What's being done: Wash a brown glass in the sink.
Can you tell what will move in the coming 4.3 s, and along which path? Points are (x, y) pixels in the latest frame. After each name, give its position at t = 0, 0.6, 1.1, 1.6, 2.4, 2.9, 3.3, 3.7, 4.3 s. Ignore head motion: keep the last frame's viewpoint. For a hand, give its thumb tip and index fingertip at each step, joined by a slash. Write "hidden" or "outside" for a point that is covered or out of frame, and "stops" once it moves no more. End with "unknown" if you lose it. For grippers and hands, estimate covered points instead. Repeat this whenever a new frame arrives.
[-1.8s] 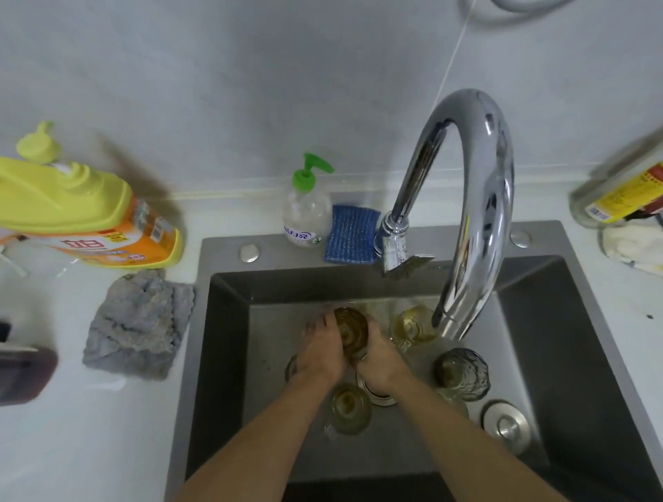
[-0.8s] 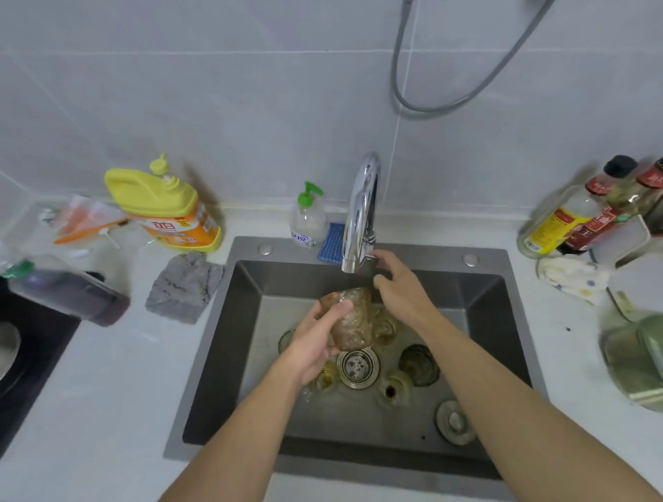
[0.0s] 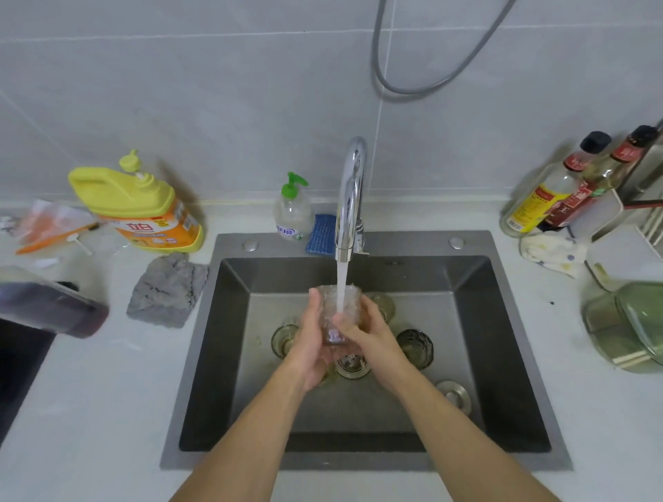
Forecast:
left hand: (316, 292)/(352, 303) (320, 291)/(356, 310) (334, 288)/(349, 299) (339, 289)/(347, 297) (317, 294)/(352, 313) (326, 293)/(349, 311) (325, 290)/(335, 301) (322, 291)/(346, 308) (321, 296)/(348, 313)
right hand: (327, 321)/(345, 294) (350, 289)/(348, 291) (355, 283)/(345, 293) (352, 274)/(343, 286) (325, 313)/(327, 331) (329, 334)/(323, 339) (332, 322)/(327, 331) (329, 336)/(323, 333) (320, 329)/(315, 329)

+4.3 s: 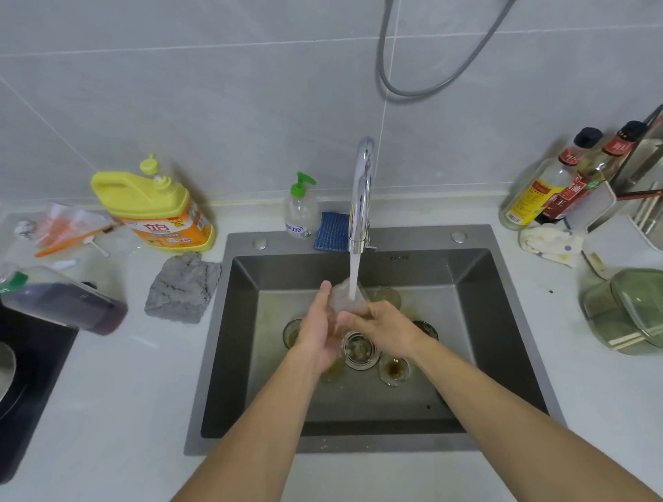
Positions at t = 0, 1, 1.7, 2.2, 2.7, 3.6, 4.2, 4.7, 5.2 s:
left hand: (332, 288)/(358, 304) (332, 285)/(357, 301) (323, 289)/(349, 299) (330, 285)/(361, 299) (335, 289)/(359, 303) (321, 285)/(344, 301) (330, 284)/(356, 302) (335, 296)/(356, 306) (336, 281)/(358, 297)
right hand: (334, 319)/(328, 319) (338, 318)/(337, 327) (352, 335)/(355, 327) (346, 326)/(347, 316) (341, 314)/(336, 321) (325, 328)/(325, 331) (332, 309)/(339, 323) (328, 300)/(362, 274) (347, 292)/(367, 272)

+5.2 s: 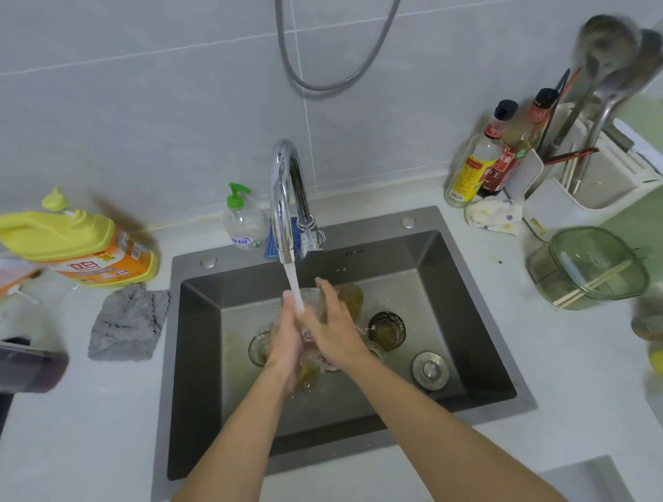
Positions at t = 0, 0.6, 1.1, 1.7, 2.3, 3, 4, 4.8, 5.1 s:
brown glass mug: (308, 319) (300, 295) (294, 290) (298, 303) (306, 320) (307, 311) (304, 298) (296, 300) (299, 306)
left hand: (284, 291)/(313, 302) (274, 291)/(310, 291) (288, 278)/(314, 283) (280, 278)/(308, 291) (292, 297)/(317, 305) (272, 300)/(308, 305) (278, 291)/(314, 295) (282, 276)/(299, 283) (275, 302)/(311, 305)
right hand: (295, 301)/(317, 276) (282, 291)/(315, 262) (284, 294)/(303, 264) (280, 313)/(296, 280) (316, 292)/(308, 294) (315, 271)/(307, 287) (283, 271)/(306, 281) (299, 281)/(310, 267) (302, 278)/(314, 282)

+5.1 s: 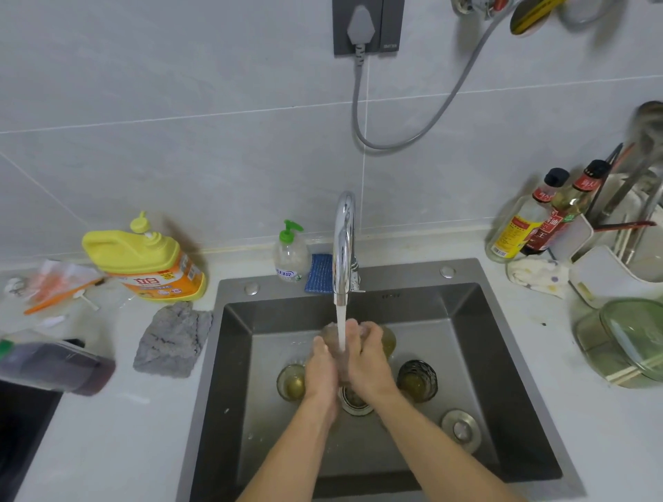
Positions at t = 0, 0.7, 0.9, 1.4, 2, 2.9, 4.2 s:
left hand: (316, 337)/(349, 345) (320, 327)/(348, 341) (333, 330)/(349, 341) (326, 331)/(353, 341) (319, 327)/(344, 340) (325, 326)/(345, 344) (324, 333)/(344, 350)
right hand: (347, 318)/(354, 322) (334, 369)/(329, 369) (340, 343)/(328, 354) (325, 363)/(315, 347) (328, 373)/(318, 372) (323, 359)/(322, 378) (334, 378)/(322, 380)

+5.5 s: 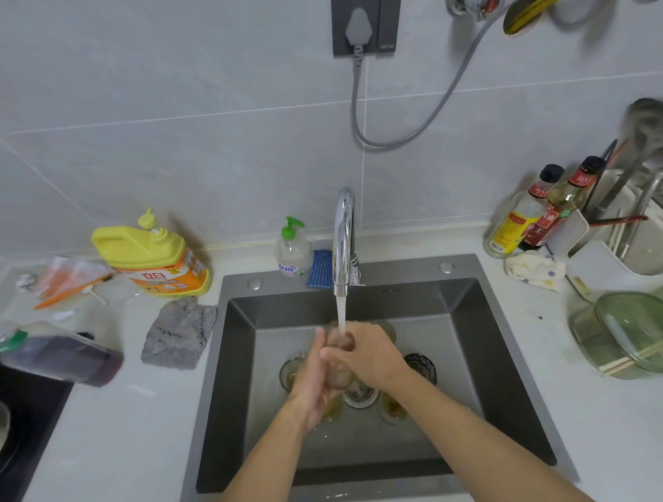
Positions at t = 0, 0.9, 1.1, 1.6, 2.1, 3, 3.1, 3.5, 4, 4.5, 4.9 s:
brown glass mug: (339, 355) (303, 339) (310, 339) (360, 360) (388, 359) outside hidden hidden hidden hidden hidden
left hand: (322, 331)/(353, 344) (325, 348)/(288, 327) (330, 354)/(296, 323) (369, 327)/(355, 340) (397, 363)/(402, 355) outside unknown
right hand: (322, 350)/(328, 352) (353, 292)/(352, 295) (357, 281)/(351, 286) (365, 328)/(363, 352) (377, 358)/(396, 337) outside unknown

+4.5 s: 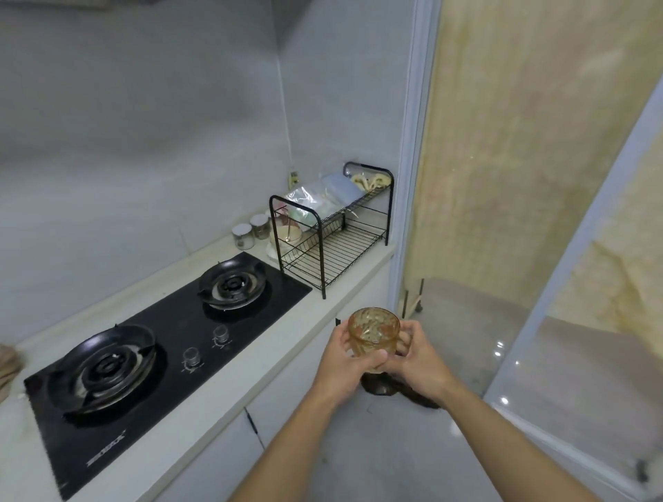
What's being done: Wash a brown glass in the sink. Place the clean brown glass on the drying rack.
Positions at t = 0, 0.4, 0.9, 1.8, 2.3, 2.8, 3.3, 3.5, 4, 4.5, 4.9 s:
brown glass mug: (374, 334) (381, 269) (355, 243) (330, 244) (327, 242) (337, 236) hidden hidden hidden hidden hidden
left hand: (387, 361)/(363, 325) (393, 283)/(373, 266) (354, 251)/(351, 245) (331, 259)/(326, 255) (333, 254)/(319, 253) (342, 270)/(320, 272) outside outside unknown
right hand: (367, 371)/(388, 331) (379, 295)/(390, 271) (360, 258)/(359, 243) (325, 244)/(331, 257) (330, 248)/(331, 254) (342, 262)/(331, 261) (354, 494)/(300, 494) outside unknown

